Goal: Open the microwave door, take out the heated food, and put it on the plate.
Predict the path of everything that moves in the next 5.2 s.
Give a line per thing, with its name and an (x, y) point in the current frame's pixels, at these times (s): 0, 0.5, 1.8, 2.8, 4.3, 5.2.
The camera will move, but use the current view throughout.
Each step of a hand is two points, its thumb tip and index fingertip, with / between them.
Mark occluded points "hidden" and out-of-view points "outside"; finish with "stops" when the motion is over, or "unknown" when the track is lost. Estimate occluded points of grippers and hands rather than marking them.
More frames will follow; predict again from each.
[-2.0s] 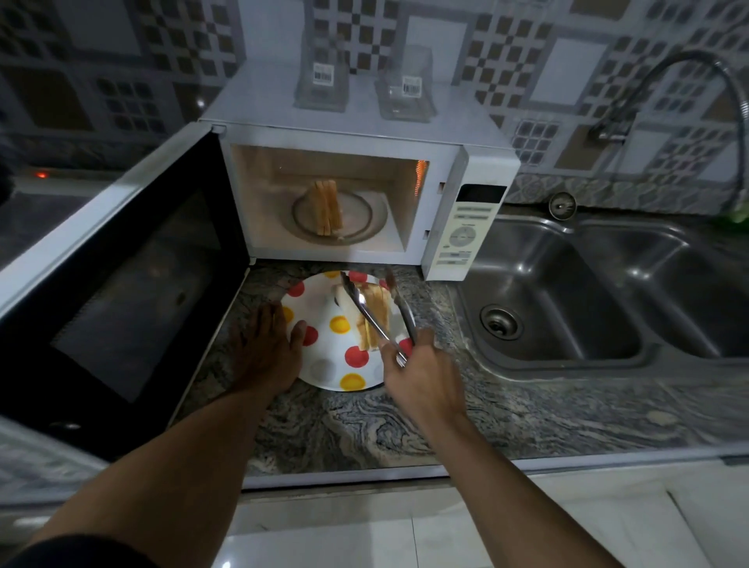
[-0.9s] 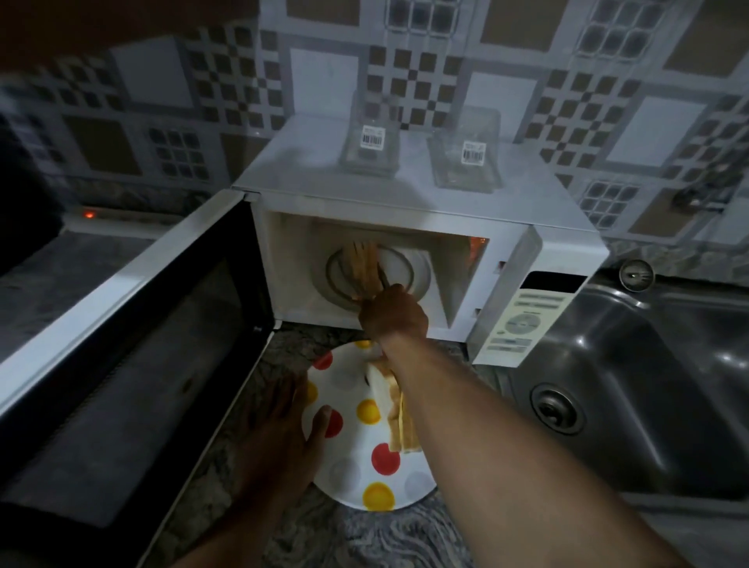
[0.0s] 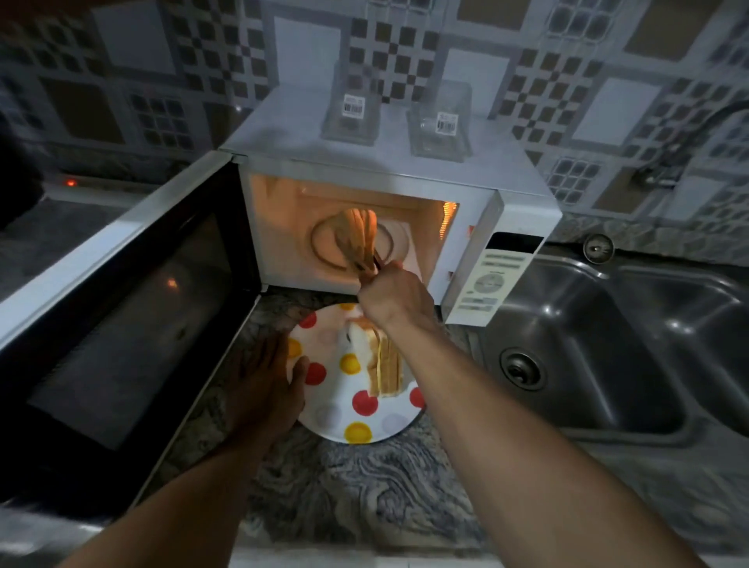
metal tongs: (369, 263) (351, 326) (355, 386) (331, 323) (376, 302) (337, 318)
sliced bread sandwich: (358, 237) (346, 302) (344, 370) hidden (354, 366) (354, 366)
left hand: (302, 359)/(282, 338) (294, 373)/(276, 341) (290, 375)/(276, 343) (316, 314)/(331, 340) (382, 260)/(387, 279) (351, 297)/(347, 289)
right hand: (370, 278)/(383, 278) (363, 344)/(385, 345) (355, 408)/(388, 397) (340, 354)/(346, 349) (384, 304)/(389, 307) (393, 304)/(397, 288)

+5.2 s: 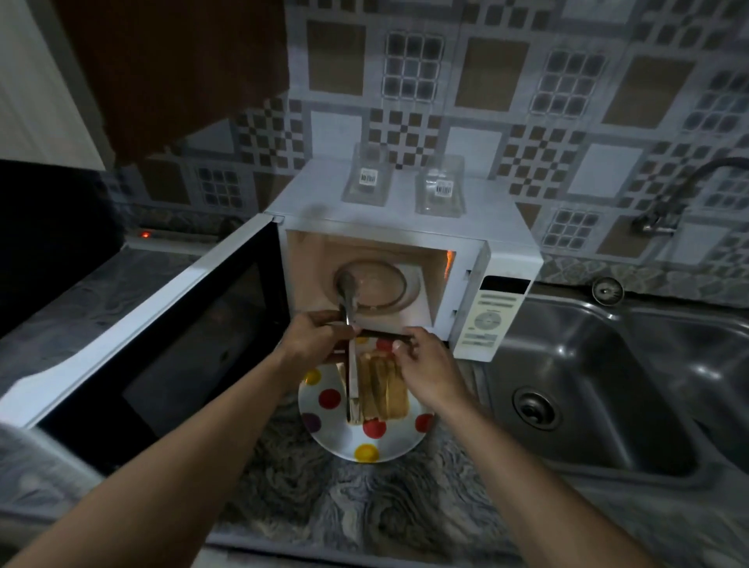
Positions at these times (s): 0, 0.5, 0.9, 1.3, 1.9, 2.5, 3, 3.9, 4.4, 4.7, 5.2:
metal tongs: (350, 348) (320, 377) (323, 403) (326, 406) (322, 416) (314, 410) (317, 403) (257, 476) outside outside outside
polka-dot plate: (367, 401) (367, 401) (367, 401) (367, 401) (371, 403) (369, 403) (375, 398) (334, 515) outside outside hidden
sliced bread sandwich: (369, 388) (369, 388) (369, 388) (369, 388) (361, 387) (359, 383) (366, 377) (272, 564) hidden hidden hidden
sliced bread sandwich with yellow filling: (393, 386) (393, 386) (393, 386) (393, 386) (394, 389) (395, 390) (402, 384) (375, 536) outside hidden hidden
left hand: (361, 330)/(358, 324) (337, 354)/(326, 358) (332, 384)/(316, 383) (318, 365)/(306, 376) (314, 396)/(316, 382) (321, 390)/(318, 363) (325, 384)/(329, 344) (253, 443)/(289, 403) outside/(187, 515) outside outside
right hand: (397, 337)/(402, 325) (414, 379)/(414, 351) (425, 409)/(425, 363) (426, 402)/(424, 362) (421, 397)/(421, 381) (423, 409)/(425, 376) (425, 401)/(434, 364) (431, 518)/(443, 434) outside outside outside

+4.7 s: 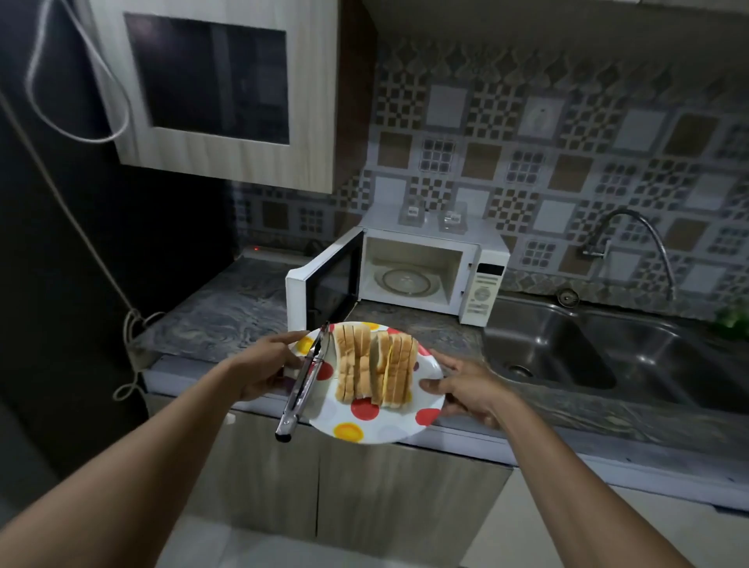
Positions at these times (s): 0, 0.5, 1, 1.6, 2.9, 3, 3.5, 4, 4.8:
metal tongs: (304, 382) (165, 373) (84, 339) (96, 298) (197, 299) (200, 300) (206, 302) (209, 307) (202, 305)
polka-dot plate: (365, 382) (250, 371) (175, 344) (169, 306) (237, 311) (240, 313) (244, 314) (247, 318) (250, 311)
sliced bread sandwich: (352, 362) (235, 350) (161, 325) (157, 289) (231, 300) (234, 301) (239, 303) (241, 307) (237, 300)
sliced bread sandwich with yellow filling: (394, 369) (283, 355) (205, 331) (193, 293) (252, 303) stops
left hand: (296, 367)/(321, 342) (174, 361)/(206, 328) (103, 331)/(140, 303) (110, 295)/(137, 270) (209, 299)/(217, 288) (210, 300)/(217, 291) (216, 289)/(219, 288) (219, 305)/(223, 299) (229, 264)/(234, 264)
right hand: (421, 392)/(422, 351) (311, 376)/(315, 338) (229, 351)/(240, 320) (218, 305)/(226, 284) (268, 311)/(271, 300) (268, 309)/(271, 300) (275, 311)/(280, 304) (273, 312)/(283, 307) (267, 285)/(279, 282)

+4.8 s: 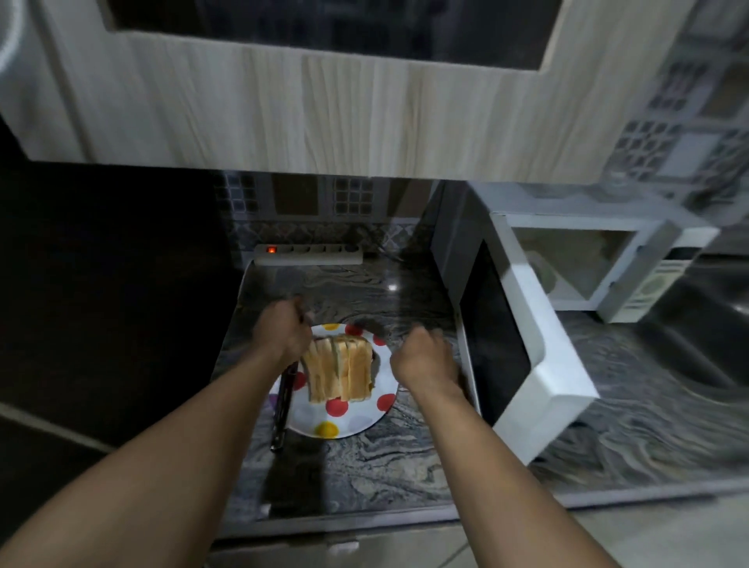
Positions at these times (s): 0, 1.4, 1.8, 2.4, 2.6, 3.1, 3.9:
microwave door: (509, 334) (606, 310) (607, 290) (590, 266) (583, 266) (590, 265) (599, 263)
left hand: (309, 312)/(310, 308) (637, 272)/(608, 241) (649, 255)/(619, 220) (628, 233)/(605, 202) (619, 231)/(583, 208) (631, 222)/(585, 201) (632, 221)/(588, 201)
right hand: (404, 349)/(411, 334) (694, 291)/(716, 251) (692, 252)/(692, 224) (656, 229)/(659, 204) (654, 227)/(653, 205) (649, 227)/(645, 211) (654, 231)/(648, 212)

